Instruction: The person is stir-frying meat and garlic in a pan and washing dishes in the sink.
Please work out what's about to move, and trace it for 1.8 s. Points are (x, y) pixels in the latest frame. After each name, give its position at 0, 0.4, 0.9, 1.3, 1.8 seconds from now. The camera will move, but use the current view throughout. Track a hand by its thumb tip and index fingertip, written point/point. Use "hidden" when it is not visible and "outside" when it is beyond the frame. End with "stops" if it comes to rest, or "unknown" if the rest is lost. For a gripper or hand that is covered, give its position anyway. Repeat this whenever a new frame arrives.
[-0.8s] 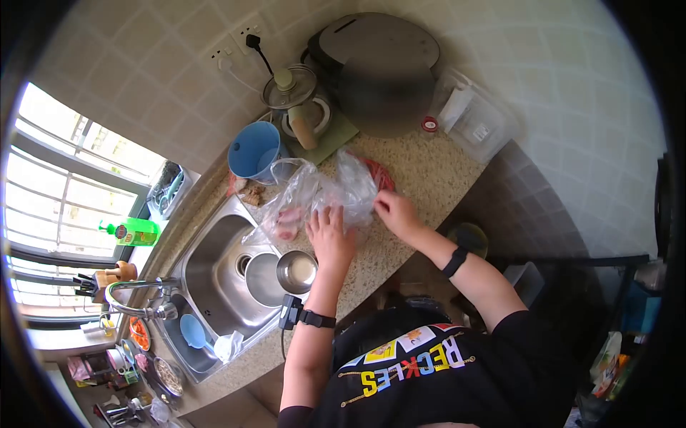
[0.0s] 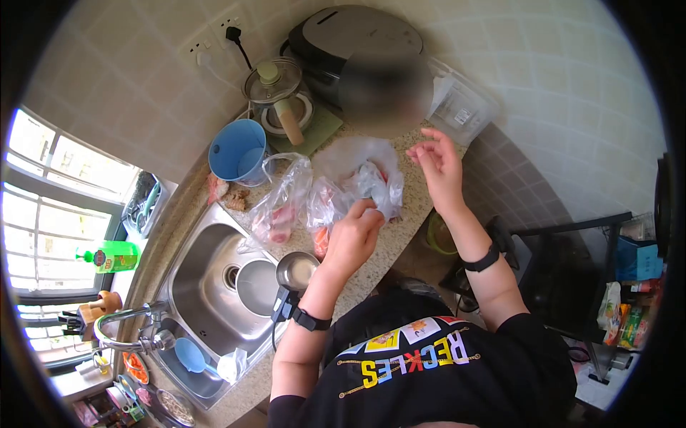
clear plastic bag of vegetables: (357, 184) (371, 190) (370, 184) stops
left hand: (379, 220)/(379, 217) (371, 213)/(363, 212) (343, 208)/(318, 174) (376, 203)/(372, 195) (370, 205)/(364, 204)
right hand: (420, 146)/(418, 137) (406, 184)/(409, 175) (417, 197)/(415, 197) (387, 190)/(384, 193) (390, 168)/(389, 164)

